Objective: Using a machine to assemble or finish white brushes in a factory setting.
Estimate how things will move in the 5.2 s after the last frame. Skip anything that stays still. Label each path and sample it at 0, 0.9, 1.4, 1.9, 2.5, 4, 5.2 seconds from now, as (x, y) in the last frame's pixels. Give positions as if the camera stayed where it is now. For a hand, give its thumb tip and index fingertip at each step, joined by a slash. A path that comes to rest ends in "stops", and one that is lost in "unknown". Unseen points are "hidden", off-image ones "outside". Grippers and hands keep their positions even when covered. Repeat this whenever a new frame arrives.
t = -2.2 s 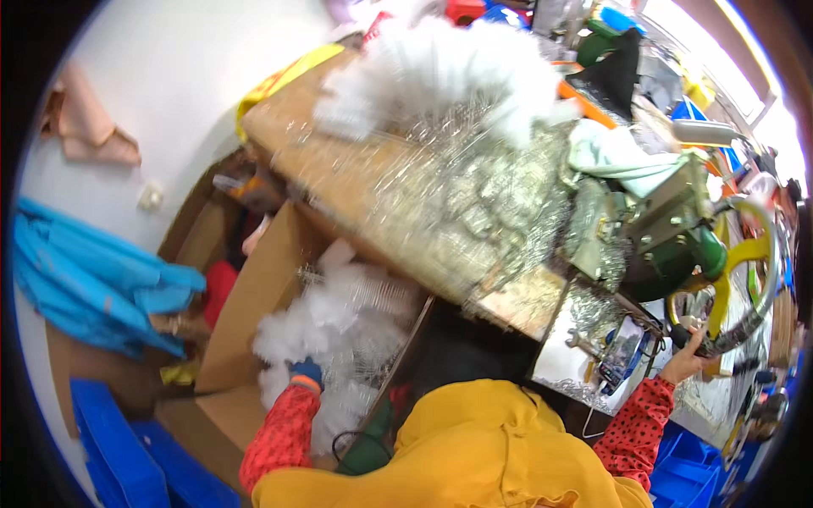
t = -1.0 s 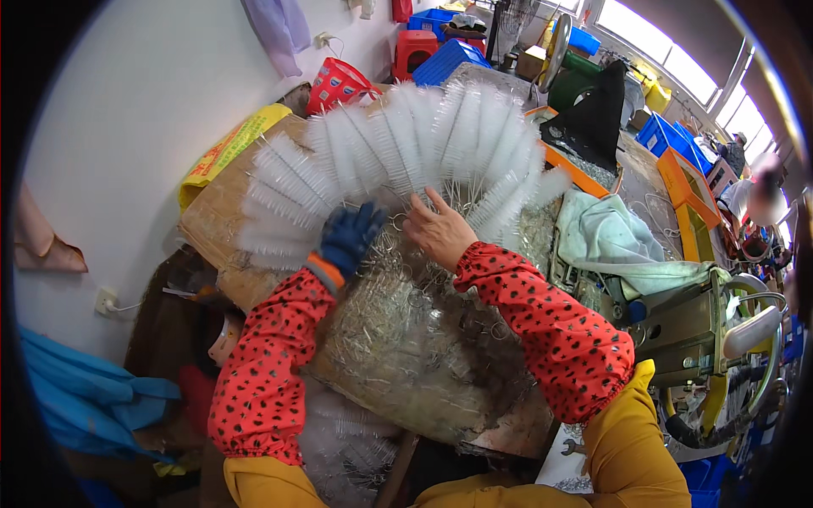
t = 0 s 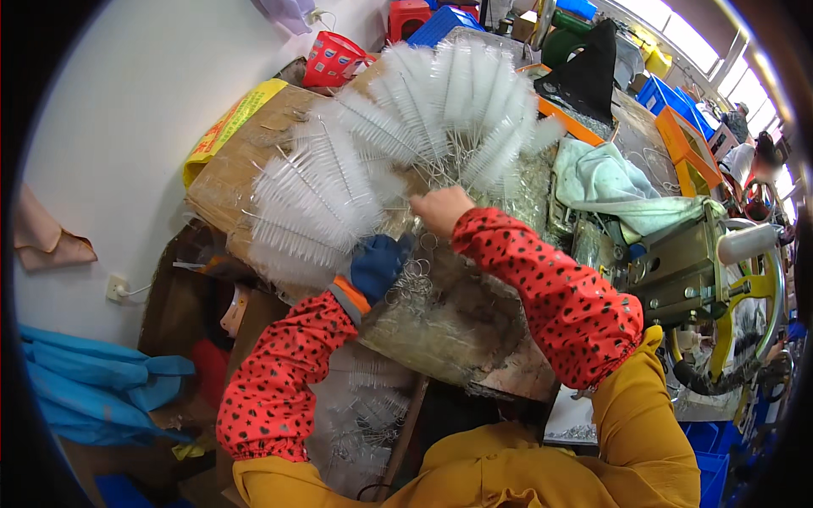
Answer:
bunch of white bottle brushes: (318, 210) (451, 335) (472, 295) (485, 308) (453, 321) (437, 296) (509, 355)
left hand: (392, 258)/(403, 237) (478, 302)/(492, 236) (516, 239)/(505, 167) (506, 260)/(459, 202) (452, 261)/(438, 221) (361, 280)/(375, 262) (430, 287)/(453, 280)
right hand: (432, 212)/(427, 204) (534, 248)/(552, 191) (529, 283)/(557, 212) (486, 205)/(504, 191) (427, 263)/(462, 210) (514, 225)/(514, 159) (597, 301)/(581, 301)

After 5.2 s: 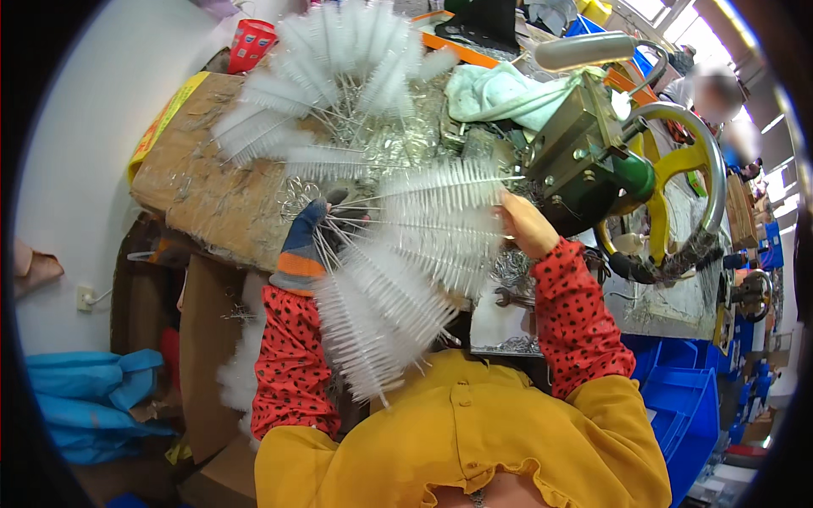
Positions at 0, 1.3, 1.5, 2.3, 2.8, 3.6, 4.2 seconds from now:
bunch of white bottle brushes: (400, 254) (414, 232) (419, 216) (423, 213) (426, 205) (428, 200) (431, 193)
yellow-spoked press handwheel: (661, 188) (663, 194) (664, 195) (663, 197) (663, 198) (665, 205) (660, 196)
left hand: (318, 204)/(343, 198) (362, 155)/(367, 160) (369, 136)/(373, 139) (384, 126)/(386, 132) (372, 131)/(377, 130) (378, 120)/(388, 126) (376, 122)/(382, 124)
right hand: (495, 196)/(480, 200) (665, 247)/(680, 245) (695, 223)/(700, 218) (695, 219)/(717, 219) (705, 183)/(706, 178) (683, 247)/(698, 243) (705, 152)/(701, 152)

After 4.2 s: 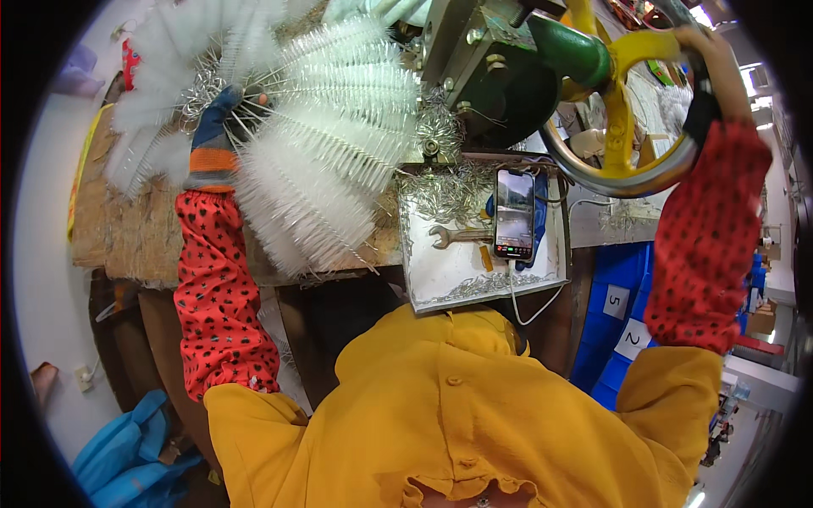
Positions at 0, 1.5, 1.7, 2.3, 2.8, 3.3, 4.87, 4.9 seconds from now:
bunch of white bottle brushes: (324, 142) (322, 135) (323, 132) (338, 122) (352, 113) (301, 118) (342, 119) (342, 118)
left hand: (236, 93)/(245, 91) (246, 93)/(249, 94) (248, 87)/(254, 89) (263, 81)/(255, 88) (266, 67)/(243, 91) (243, 56)/(263, 49) (262, 65)/(269, 68) (263, 63)/(271, 67)
right hand: (672, 27)/(666, 28) (679, 23)/(675, 20) (671, 120)/(702, 121) (683, 50)/(681, 45) (669, 17)/(661, 14) (615, 155)/(665, 157) (663, 21)/(658, 16) (662, 17)/(657, 11)

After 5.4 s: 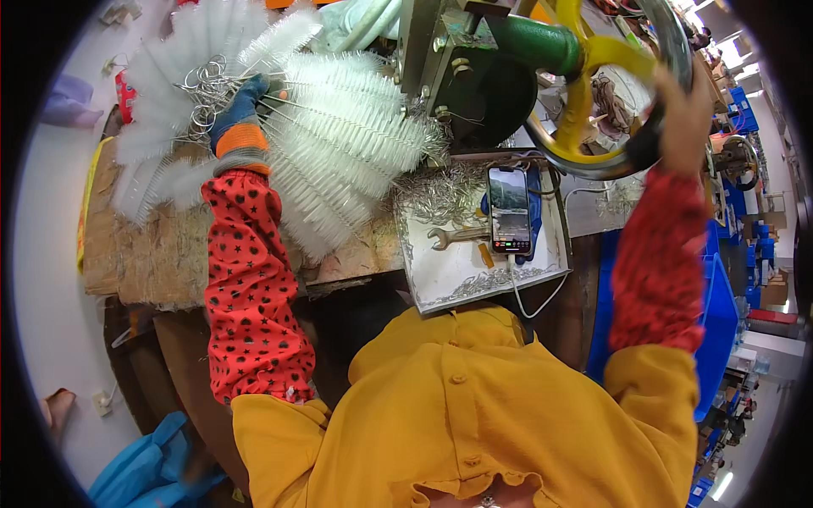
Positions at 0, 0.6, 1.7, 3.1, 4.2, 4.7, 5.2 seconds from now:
bunch of white bottle brushes: (337, 133) (320, 127) (330, 135) (328, 123) (294, 182) (325, 152) (330, 156)
left hand: (254, 94)/(251, 99) (231, 107)/(227, 92) (247, 102)/(249, 100) (248, 94)/(242, 111) (198, 142)/(206, 142) (247, 130)/(258, 125) (258, 130)/(261, 136)
right hand: (648, 62)/(667, 59) (650, 62)/(655, 57) (645, 95)/(655, 90) (610, 128)/(642, 134) (592, 143)/(621, 142) (605, 138)/(629, 138) (489, 190)/(478, 161)

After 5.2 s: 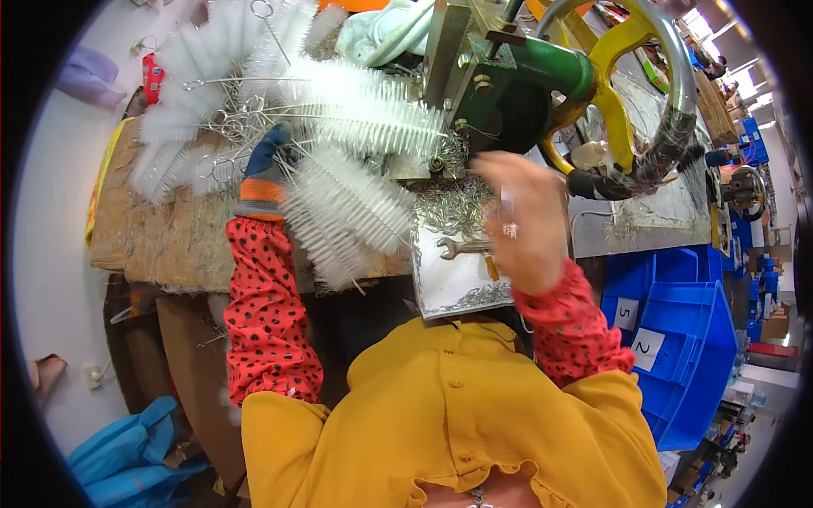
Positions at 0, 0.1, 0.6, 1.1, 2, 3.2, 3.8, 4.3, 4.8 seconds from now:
bunch of white bottle brushes: (349, 159) (344, 160) (341, 166) (353, 163) (358, 155) (358, 144) (347, 147) (347, 142) (353, 138)
left hand: (282, 126)/(284, 132) (281, 127)/(285, 127) (309, 143)/(316, 139) (323, 126)/(327, 124) (332, 118)/(337, 109) (321, 113)/(325, 109) (272, 138)/(276, 129) (269, 127)/(274, 119) (278, 105)/(283, 105)
right hand: (500, 203)/(492, 174) (421, 170)/(401, 130) (342, 110)/(315, 82) (624, 148)/(659, 139) (638, 9)/(636, 10) (664, 103)/(676, 90) (653, 130)/(664, 123) (647, 23)/(643, 21) (637, 147)/(660, 142)

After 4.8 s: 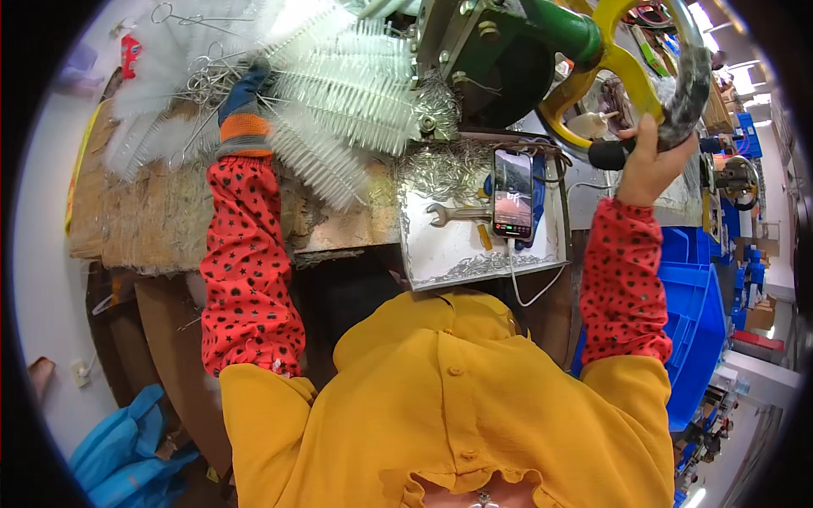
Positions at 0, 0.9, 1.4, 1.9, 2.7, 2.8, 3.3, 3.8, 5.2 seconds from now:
bunch of white bottle brushes: (337, 102) (351, 83) (346, 92) (337, 77) (344, 74) (340, 71) (343, 50) (354, 58) (340, 51)
left hand: (258, 68)/(263, 68) (282, 36)/(279, 49) (282, 46)/(290, 45) (260, 54)/(259, 61) (261, 33)/(263, 45) (251, 29)/(258, 36) (270, 26)/(272, 39) (299, 37)/(289, 44) (268, 46)/(258, 47)
right hand: (643, 120)/(666, 118) (640, 117)/(670, 129) (673, 39)/(673, 39) (665, 12)/(662, 9) (632, 130)/(663, 129) (647, 121)/(668, 116) (668, 12)/(663, 13) (636, 124)/(662, 120) (676, 62)/(682, 57)

